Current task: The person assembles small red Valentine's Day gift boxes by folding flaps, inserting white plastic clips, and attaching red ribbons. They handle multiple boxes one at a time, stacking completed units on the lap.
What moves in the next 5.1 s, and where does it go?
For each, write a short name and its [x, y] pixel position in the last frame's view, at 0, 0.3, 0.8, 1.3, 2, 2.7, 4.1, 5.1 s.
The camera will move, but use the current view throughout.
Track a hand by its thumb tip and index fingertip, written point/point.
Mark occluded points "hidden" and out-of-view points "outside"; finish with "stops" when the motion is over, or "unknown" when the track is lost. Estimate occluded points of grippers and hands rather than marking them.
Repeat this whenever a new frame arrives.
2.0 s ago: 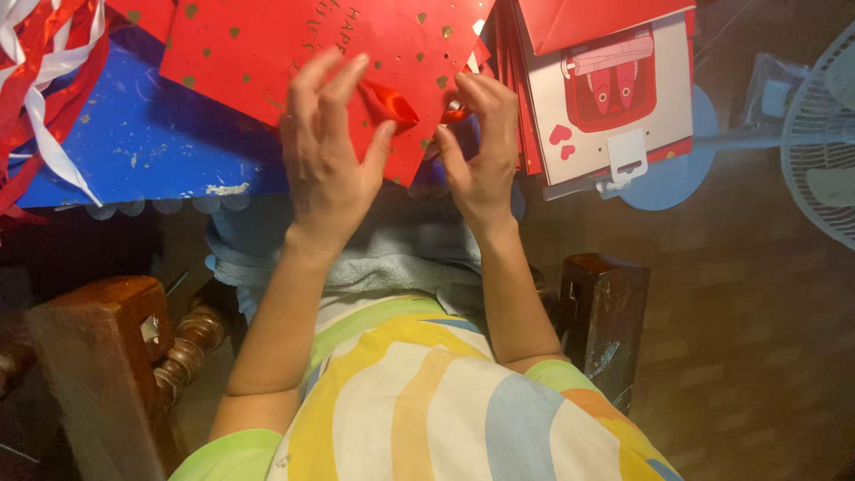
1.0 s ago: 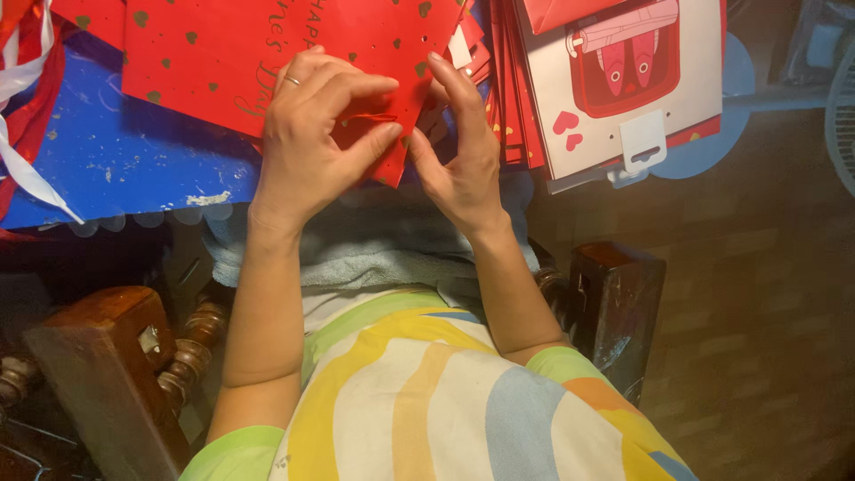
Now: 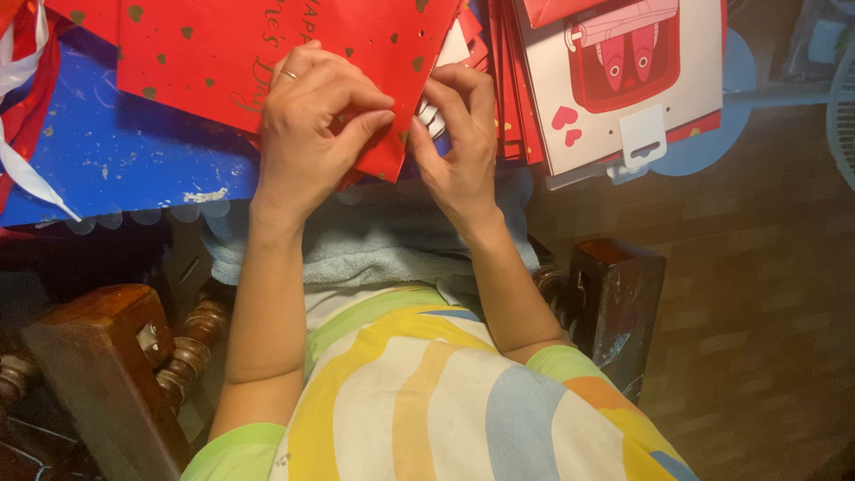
red satin ribbon: [350, 120] [372, 117] [367, 111] [364, 112] [369, 117] [358, 103] [363, 111] [358, 100]
left hand: [387, 114]/[379, 100] [375, 99]/[367, 98] [363, 87]/[355, 90] [362, 91]/[351, 91] [371, 105]/[363, 103] [343, 83]/[333, 84] [362, 93]/[348, 93] [341, 76]/[334, 81]
right hand: [411, 119]/[417, 77] [411, 111]/[408, 90] [399, 129]/[404, 119] [398, 137]/[410, 133] [398, 119]/[403, 115] [391, 116]/[393, 108] [396, 120]/[395, 111] [393, 118]/[396, 101]

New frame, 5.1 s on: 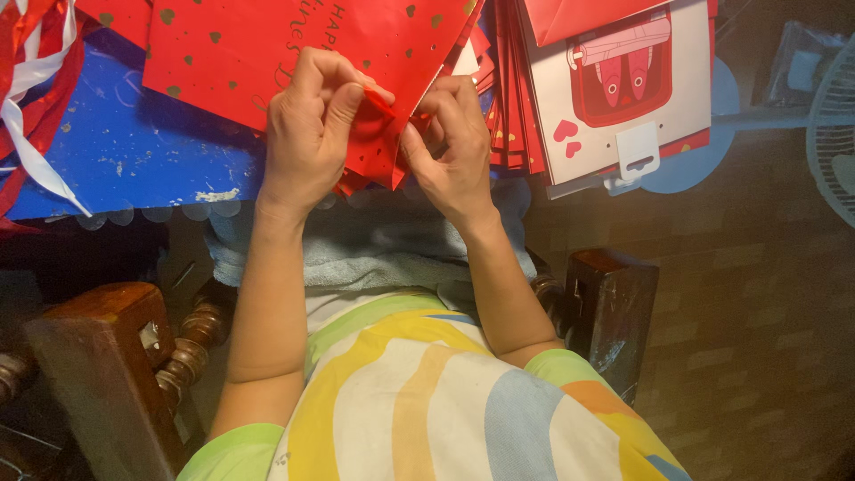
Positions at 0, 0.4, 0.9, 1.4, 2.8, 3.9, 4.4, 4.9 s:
red satin ribbon: [378, 106] [373, 127] [373, 136] [380, 123] [363, 127] [381, 124] [376, 135] [364, 138]
left hand: [364, 82]/[356, 87] [393, 115]/[383, 112] [400, 118]/[383, 114] [385, 100]/[372, 102] [398, 122]/[387, 101] [388, 102]/[366, 101] [395, 110]/[380, 104] [397, 123]/[392, 110]
right hand: [408, 124]/[411, 108] [406, 126]/[414, 117] [416, 140]/[405, 117] [410, 134]/[416, 132] [407, 133]/[398, 92] [408, 132]/[398, 105] stops

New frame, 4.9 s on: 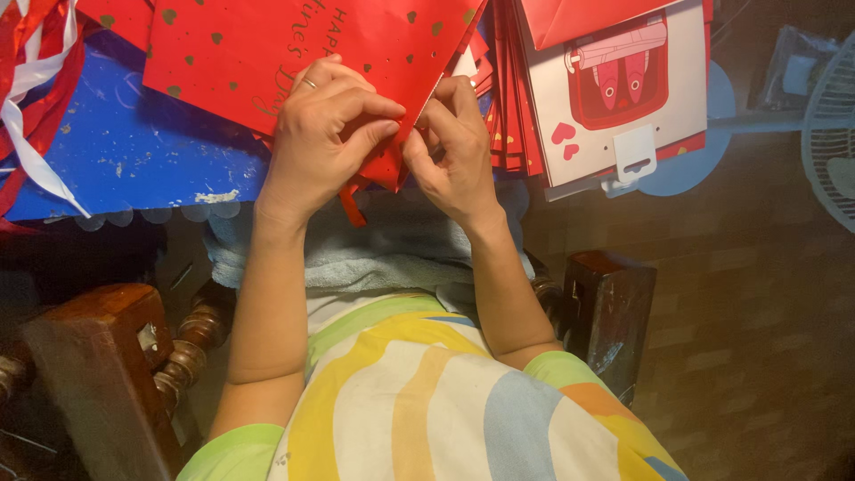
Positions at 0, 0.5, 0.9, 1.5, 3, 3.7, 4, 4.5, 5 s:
red Valentine's gift bag with gold hearts: [313, 51] [314, 51] [313, 50] [313, 50] [312, 51] [312, 51] [316, 47] [289, 88] [213, 75]
red satin ribbon: [363, 140] [375, 118] [361, 147] [358, 181] [360, 181] [356, 195] [358, 199] [348, 145] outside
left hand: [396, 125]/[392, 112] [396, 123]/[389, 105] [396, 122]/[384, 117] [397, 125]/[390, 112] [380, 111]/[373, 110] [390, 124]/[384, 116] [388, 104]/[377, 100] [300, 172]/[292, 165] outside
right hand: [410, 132]/[401, 108] [406, 132]/[401, 110] [410, 133]/[400, 109] [415, 128]/[405, 118] [404, 130]/[405, 125] [411, 136]/[410, 127] [453, 115]/[443, 114] [428, 114]/[424, 130] outside

